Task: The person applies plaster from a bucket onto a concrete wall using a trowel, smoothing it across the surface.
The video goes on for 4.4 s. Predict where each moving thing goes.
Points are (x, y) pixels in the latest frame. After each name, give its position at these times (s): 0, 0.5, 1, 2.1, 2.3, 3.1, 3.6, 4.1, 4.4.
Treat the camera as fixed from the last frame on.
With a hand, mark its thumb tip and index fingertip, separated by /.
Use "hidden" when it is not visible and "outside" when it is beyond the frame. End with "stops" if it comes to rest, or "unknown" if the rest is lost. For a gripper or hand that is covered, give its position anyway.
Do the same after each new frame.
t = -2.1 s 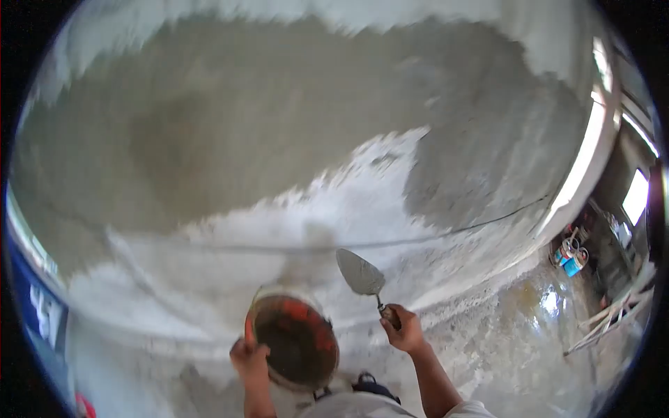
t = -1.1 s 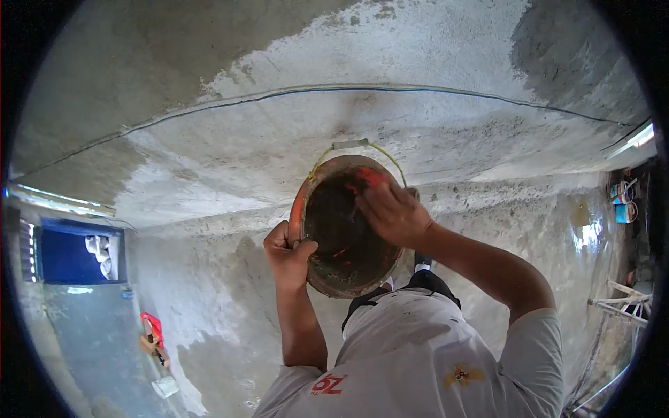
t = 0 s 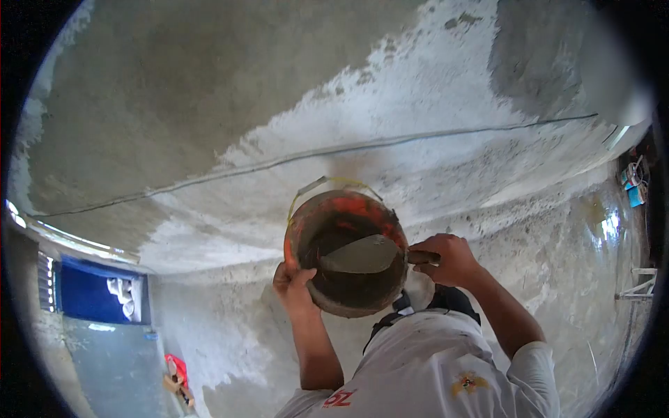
orange plaster bucket: (346, 253) (403, 224) (458, 218) (420, 249) (407, 246) (421, 244) (462, 235) (465, 248) (463, 254)
pointed trowel with wooden handle: (371, 255) (489, 143) (515, 9) outside (474, 41) (493, 61) (496, 74) (466, 62) outside
left hand: (312, 271)/(298, 274) (350, 258)/(337, 264) (414, 254)/(402, 263) (373, 290)/(358, 288) (359, 285)/(348, 284) (379, 280)/(369, 285) (430, 279)/(420, 287) (441, 294)/(430, 300) (436, 295)/(427, 304)
right hand: (419, 269)/(414, 252) (527, 189)/(527, 166) (541, 54)/(521, 55) (530, 33)/(508, 39) (502, 78)/(488, 89) (520, 99)/(510, 115) (524, 107)/(514, 123) (500, 94)/(493, 109) (532, 36)/(518, 49)

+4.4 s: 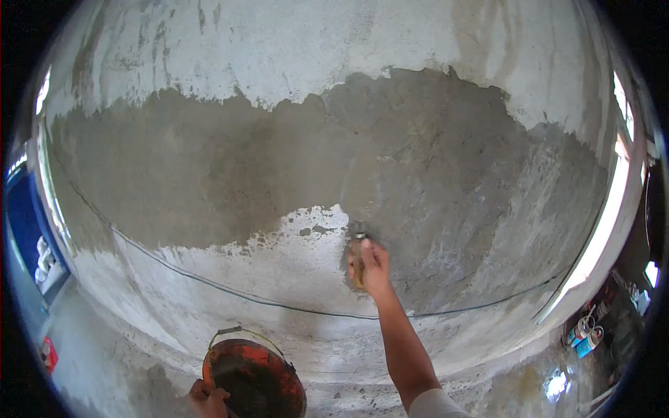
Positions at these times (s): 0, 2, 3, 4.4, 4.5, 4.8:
orange plaster bucket: (254, 381) hidden (214, 361) hidden hidden (232, 376)
pointed trowel with wooden handle: (361, 204) hidden (397, 135) hidden hidden (269, 382)

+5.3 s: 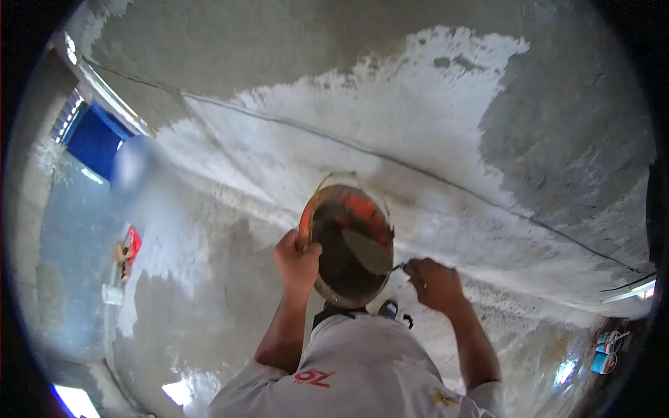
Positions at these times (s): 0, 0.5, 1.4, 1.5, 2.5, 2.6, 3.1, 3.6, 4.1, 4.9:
orange plaster bucket: (346, 246) (330, 232) (292, 233) (289, 235) (280, 230) (280, 225) (318, 222) (347, 196) (360, 200) (285, 215)
pointed trowel with wooden handle: (374, 257) (343, 227) (289, 244) (293, 247) (277, 239) (284, 235) (358, 251) (440, 176) (504, 105) (429, 116)
left hand: (312, 247)/(301, 252) (294, 238)/(281, 242) (262, 234)/(252, 231) (260, 234)/(250, 231) (254, 234)/(240, 235) (251, 232)/(237, 233) (272, 222)/(262, 216) (290, 198)/(270, 198) (294, 204)/(277, 201) (233, 225)/(228, 220)
right hand: (412, 280)/(411, 267) (377, 253)/(381, 244) (310, 267)/(316, 261) (313, 269)/(318, 263) (301, 269)/(304, 261) (314, 272)/(318, 258) (392, 297)/(400, 273) (458, 249)/(466, 228) (498, 163)/(488, 167) (436, 168)/(427, 178)

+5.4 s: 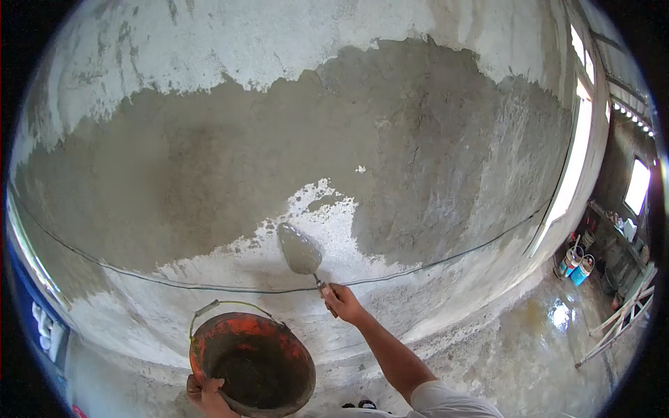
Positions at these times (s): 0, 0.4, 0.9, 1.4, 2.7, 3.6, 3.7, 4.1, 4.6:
orange plaster bucket: (253, 366) (253, 370) (247, 375) (249, 380) (259, 371) (290, 332) (291, 335) (273, 346) (265, 354)
pointed trowel with wooden handle: (305, 258) (333, 230) (354, 203) (313, 308) (274, 387) (373, 214) (371, 205) (343, 239) (310, 224)
left hand: (214, 383)/(206, 383) (213, 386)/(205, 387) (215, 391)/(211, 389) (220, 393)/(213, 395) (236, 378)/(227, 384) (252, 352)/(243, 356) (252, 355)/(243, 358) (239, 366)/(228, 372) (229, 374)/(217, 378)
right hand: (326, 287)/(328, 297) (341, 265)/(335, 278) (351, 253)/(340, 267) (329, 342)/(329, 345) (310, 383)/(300, 375) (379, 262)/(370, 260) (380, 248)/(366, 251) (363, 271)/(348, 279) (329, 258)/(317, 271)

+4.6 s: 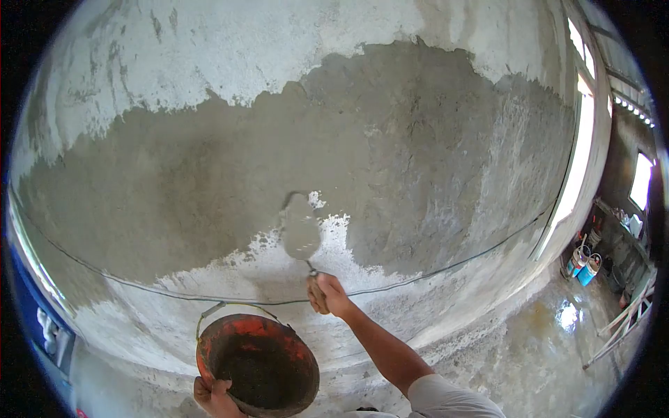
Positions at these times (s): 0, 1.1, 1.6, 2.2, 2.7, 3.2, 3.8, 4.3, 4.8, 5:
orange plaster bucket: (258, 366) (268, 367) (268, 369) (275, 364) (292, 363) (284, 365) (238, 384) (222, 391) (226, 384) (235, 375)
pointed trowel with wooden handle: (303, 237) (312, 268) (361, 191) (361, 167) (357, 190) (335, 277) (266, 385) (242, 410) (264, 387) (288, 362)
left hand: (223, 384)/(211, 388) (237, 385)/(226, 389) (241, 386)/(229, 392) (247, 381)/(237, 386) (266, 380)/(254, 387) (261, 378)/(253, 383) (221, 395)/(208, 400) (207, 399)/(194, 402) (204, 391)/(193, 393) (208, 384)/(196, 386)
right hand: (323, 271)/(312, 284) (331, 294)/(330, 306) (404, 204)/(415, 207) (410, 173)/(423, 168) (400, 182)/(414, 174) (387, 289)/(388, 271) (304, 385)/(300, 374) (271, 401)/(265, 394) (298, 398)/(302, 384) (327, 386)/(328, 370)

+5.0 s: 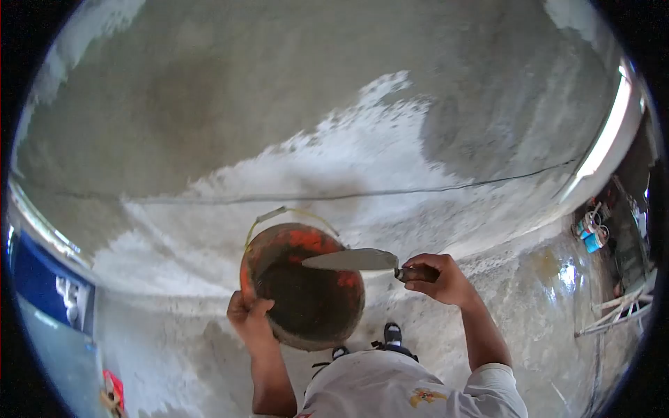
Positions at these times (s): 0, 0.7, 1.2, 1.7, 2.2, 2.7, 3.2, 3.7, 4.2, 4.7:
orange plaster bucket: (303, 285) (359, 260) (341, 266) (335, 269) (315, 282) (301, 291) (297, 289) (302, 284) (367, 252) (361, 262)
pointed trowel with wooden handle: (364, 262) (430, 114) (422, 120) (414, 121) (339, 204) (298, 286) (290, 291) (321, 267) (439, 154) (427, 108)
left hand: (269, 302)/(254, 309) (317, 279)/(309, 289) (307, 293)/(291, 295) (300, 300)/(286, 298) (288, 306)/(265, 300) (275, 314)/(260, 322) (273, 306)/(258, 311) (266, 301)/(250, 305) (322, 271)/(306, 277) (323, 281)/(310, 289)
right hand: (408, 288)/(409, 269) (439, 157)/(432, 159) (428, 164)/(423, 172) (421, 165)/(416, 173) (386, 236)/(386, 222) (338, 273)/(335, 264) (331, 277)/(319, 267) (367, 270)/(361, 255) (447, 202)/(447, 189) (436, 153)/(428, 163)

